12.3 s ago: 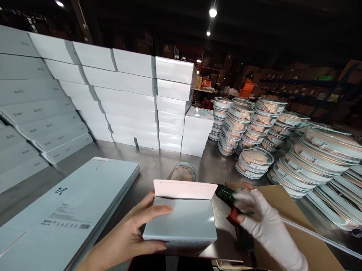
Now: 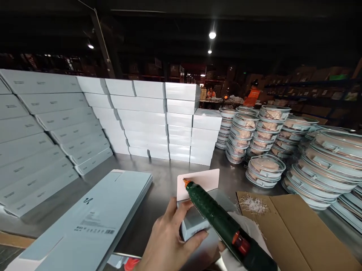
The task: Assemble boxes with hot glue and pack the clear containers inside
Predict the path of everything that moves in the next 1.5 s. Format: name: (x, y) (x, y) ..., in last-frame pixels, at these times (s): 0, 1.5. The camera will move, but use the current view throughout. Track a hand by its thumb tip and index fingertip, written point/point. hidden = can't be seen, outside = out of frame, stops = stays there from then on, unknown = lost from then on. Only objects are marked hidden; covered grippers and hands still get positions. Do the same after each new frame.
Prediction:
green hot glue gun: (226, 226) (252, 212)
pale blue cardboard box: (199, 215) (194, 223)
left hand: (196, 226)/(195, 204) (178, 236)/(171, 208)
right hand: (225, 241)/(222, 244) (220, 247)/(217, 204)

